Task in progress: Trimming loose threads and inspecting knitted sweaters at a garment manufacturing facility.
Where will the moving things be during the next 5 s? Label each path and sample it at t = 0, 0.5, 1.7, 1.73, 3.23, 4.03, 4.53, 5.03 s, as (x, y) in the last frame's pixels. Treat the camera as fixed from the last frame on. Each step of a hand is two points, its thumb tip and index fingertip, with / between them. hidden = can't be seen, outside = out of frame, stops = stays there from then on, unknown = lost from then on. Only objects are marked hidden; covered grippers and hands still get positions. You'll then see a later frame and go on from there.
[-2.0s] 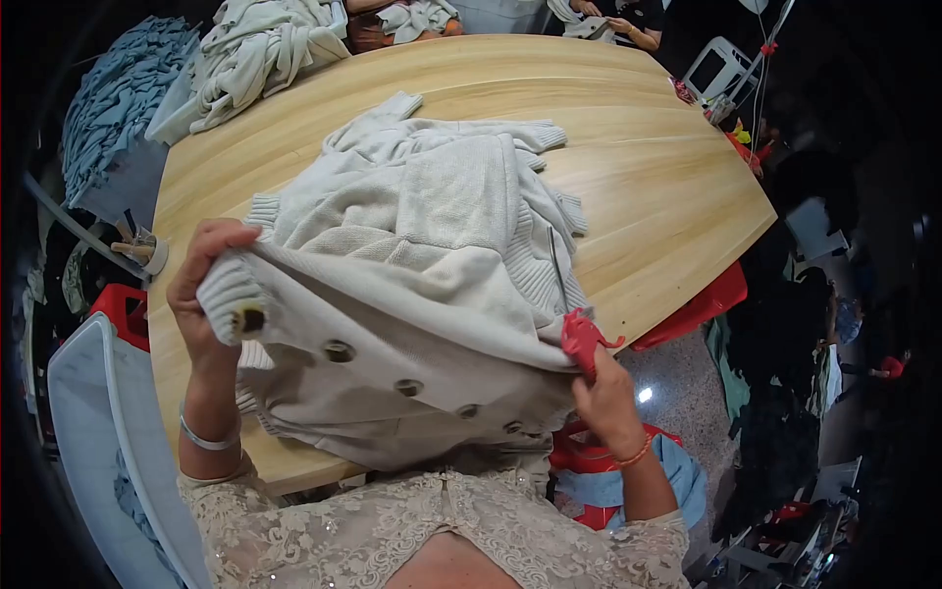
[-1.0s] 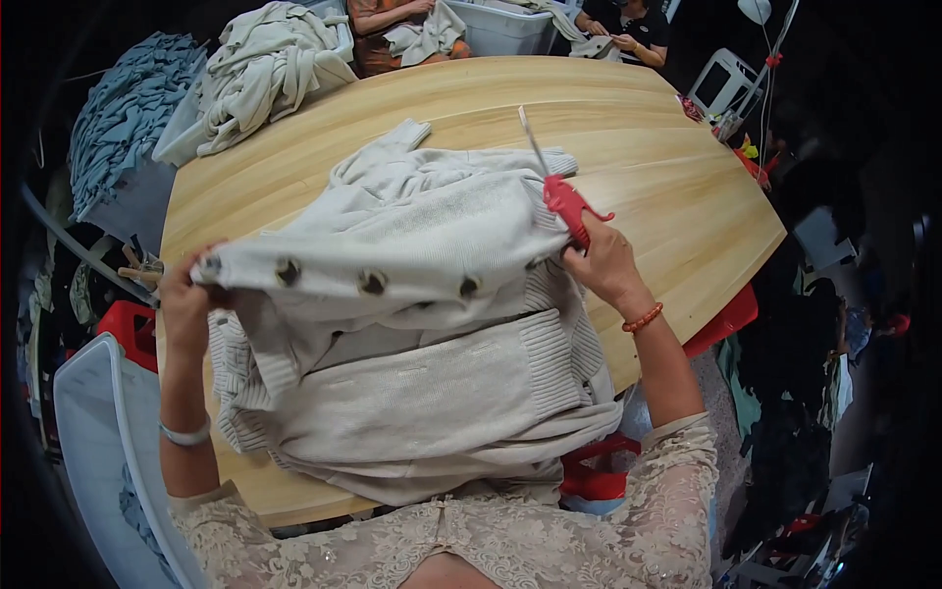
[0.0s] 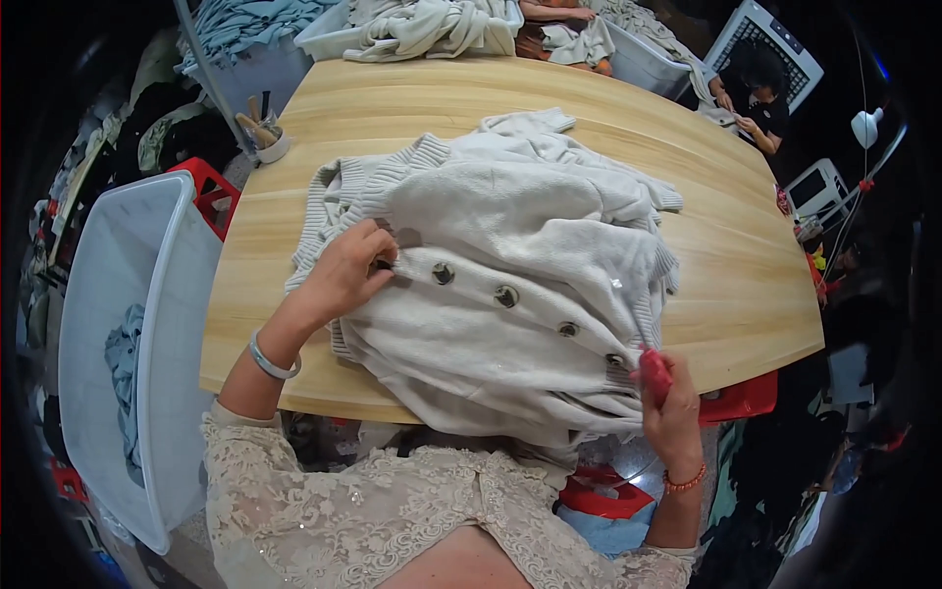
red air blow gun with metal nozzle: (653, 374) (477, 347) (583, 421) (589, 421) (656, 464) (685, 586) (650, 579) (662, 575)
light grey buttoned cardigan: (493, 287) (498, 291) (519, 302) (522, 301) (520, 286) stops
left hand: (386, 276)/(388, 256) (379, 271)/(379, 262) (495, 307)/(506, 291) (502, 311)/(513, 294) (619, 348)/(633, 342) (618, 337)/(628, 336) (618, 343)/(633, 342) (609, 358)/(627, 356)
right hand: (651, 380)/(656, 359) (490, 372)/(494, 341) (565, 430)/(574, 401) (568, 430)/(578, 401) (626, 465)/(639, 453) (687, 568)/(682, 565) (631, 572)/(637, 583) (644, 577)/(644, 575)

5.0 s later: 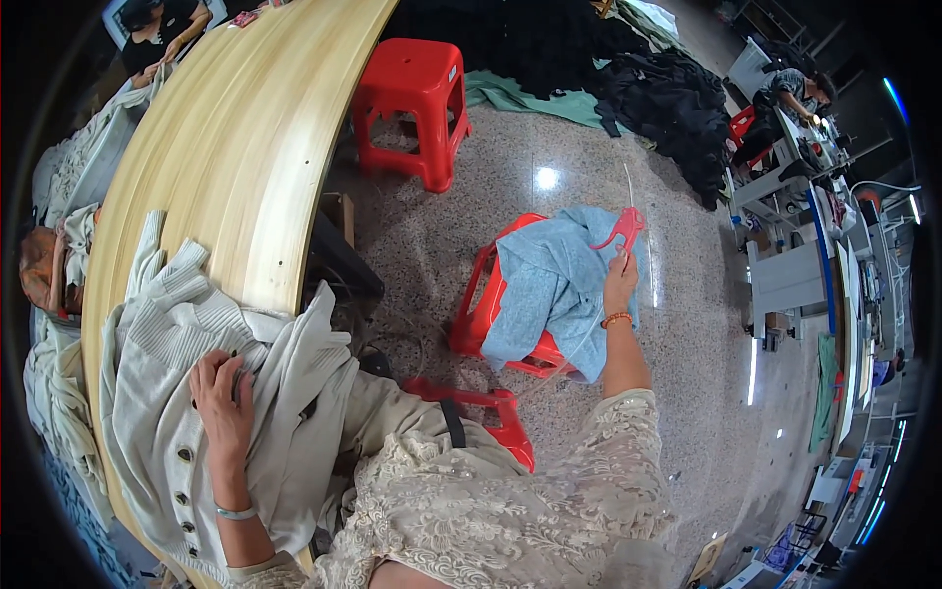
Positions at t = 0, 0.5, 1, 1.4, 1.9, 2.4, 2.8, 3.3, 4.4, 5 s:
red air blow gun with metal nozzle: (626, 230) (603, 240) (604, 257) stops
light grey buttoned cardigan: (213, 420) (213, 420) (234, 429) (222, 440) (193, 432) (218, 426) (211, 427) (201, 435) (187, 432) (186, 432)
left hand: (240, 379)/(235, 361) (244, 452)/(221, 431) (215, 551)/(188, 535) (170, 542)/(159, 528) (165, 564)/(146, 553) (239, 567)/(219, 561) (213, 555)/(209, 551) (220, 559)/(213, 556) (194, 526)/(196, 522) (213, 537)/(196, 524)
right hand: (621, 253)/(619, 250) (623, 250)/(638, 244) (315, 295)/(285, 279) (180, 316)/(168, 319) (118, 302)/(98, 307) (209, 352)/(194, 331) (181, 297)/(167, 291) (219, 552)/(208, 549) (207, 525)/(186, 528) (205, 525)/(188, 529)

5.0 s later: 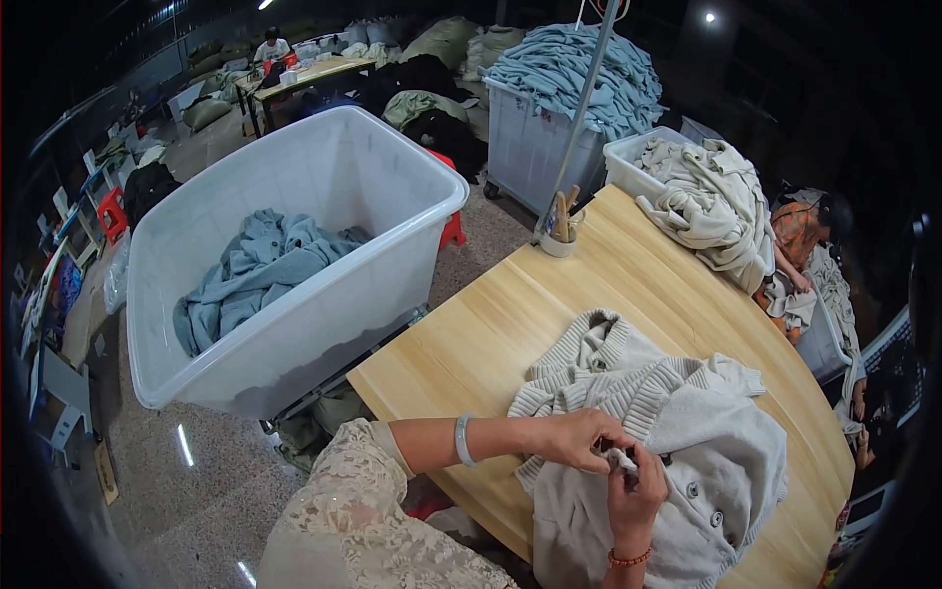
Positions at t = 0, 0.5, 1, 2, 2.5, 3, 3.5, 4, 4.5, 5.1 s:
light grey buttoned cardigan: (670, 471) (666, 472) (679, 490) (671, 502) (649, 512) (665, 508) (685, 503) stops
left hand: (607, 464)/(627, 449) (596, 435)/(608, 436) (642, 460)/(665, 455) (648, 470)/(663, 461) (644, 446)/(651, 446) (645, 454)/(656, 446) (668, 491)/(666, 485) (679, 490)/(673, 488) (654, 497)/(666, 494) (667, 488)/(676, 489)
right hand: (622, 467)/(636, 444) (619, 468)/(620, 446) (628, 493)/(638, 486) (644, 480)/(666, 473) (650, 478)/(651, 469) (662, 524)/(668, 519) (661, 518)/(670, 511) (662, 512)/(689, 497) (660, 517)/(677, 501) (677, 539)/(686, 534)

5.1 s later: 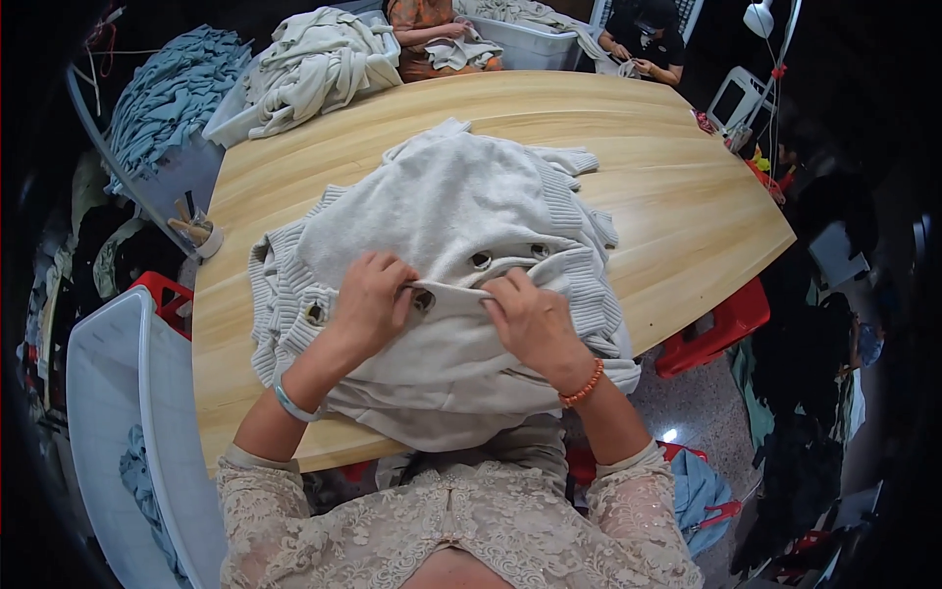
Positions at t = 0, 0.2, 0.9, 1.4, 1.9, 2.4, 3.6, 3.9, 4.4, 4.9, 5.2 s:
light grey buttoned cardigan: (449, 280) (447, 276) (480, 269) (470, 261) (473, 265) (472, 261) (465, 259) (459, 267) (475, 272) (477, 270) (492, 268)
left hand: (411, 287)/(420, 278) (471, 271)/(481, 260) (490, 277)/(481, 281) (491, 269)/(484, 274) (466, 288)/(480, 279) (473, 291)/(473, 285) (556, 275)/(552, 274) (532, 294)/(540, 281) (528, 290)/(536, 281) (525, 289)/(527, 283) (541, 264)/(542, 253)
right hand: (485, 304)/(487, 292) (501, 307)/(500, 293) (493, 303)/(498, 276) (489, 303)/(500, 262) (496, 301)/(494, 273) (505, 309)/(506, 296) (554, 300)/(565, 270) (552, 301)/(555, 277) (553, 303)/(550, 281) (554, 318)/(555, 307) (592, 312)/(594, 301)

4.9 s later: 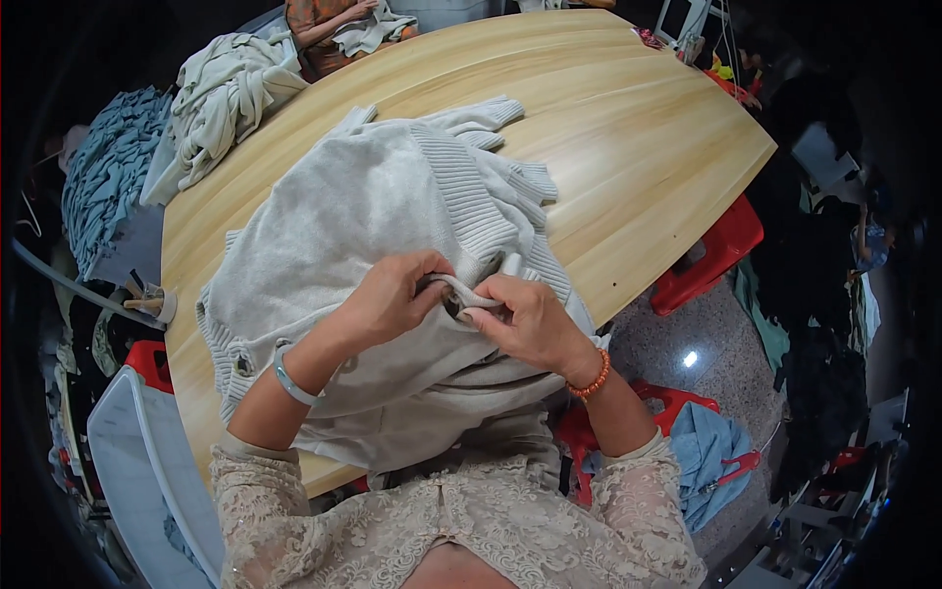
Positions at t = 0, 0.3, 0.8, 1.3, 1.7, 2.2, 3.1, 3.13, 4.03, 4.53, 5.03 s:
light grey buttoned cardigan: (383, 280) (396, 274) (403, 279) (401, 269) (394, 274) (382, 288) (338, 313) (333, 316) (760, 331) (491, 276) (126, 85)
left hand: (443, 285)/(446, 277) (453, 254)/(449, 242) (494, 244)/(493, 240) (512, 244)/(512, 245) (493, 268)/(510, 252) (481, 279)/(480, 255) (239, 362)/(233, 343) (233, 364)/(228, 344) (679, 449)/(700, 309) (448, 154)/(468, 138) (294, 217)/(295, 190)
right hand: (481, 312)/(481, 299) (530, 293)/(530, 279) (515, 290)/(514, 272) (515, 286)/(526, 238) (528, 281)/(520, 255) (535, 268)/(534, 267) (436, 306)/(425, 257) (422, 322)/(406, 256) (683, 360)/(677, 316) (622, 211)/(615, 187) (521, 239)/(509, 215)

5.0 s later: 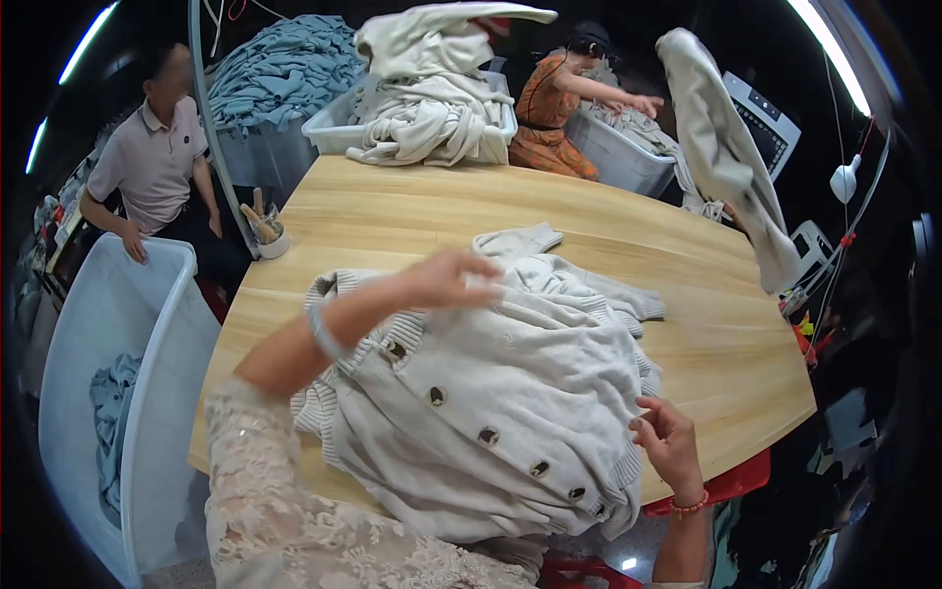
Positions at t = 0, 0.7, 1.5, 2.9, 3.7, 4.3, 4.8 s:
light grey buttoned cardigan: (493, 405) (483, 420) (474, 400) (493, 407) (516, 404) (518, 395) (505, 380)
left hand: (493, 301)/(497, 275) (385, 354)/(406, 339) (397, 283)/(411, 275) (380, 428)/(385, 414) (396, 349)/(408, 336) (455, 203)/(470, 149) (454, 131)/(464, 89)
right hand: (637, 423)/(638, 402) (523, 470)/(536, 423) (684, 355)/(683, 331) (398, 434)/(394, 408) (389, 433)/(393, 420) (396, 430)/(398, 415) (390, 440)/(388, 425)

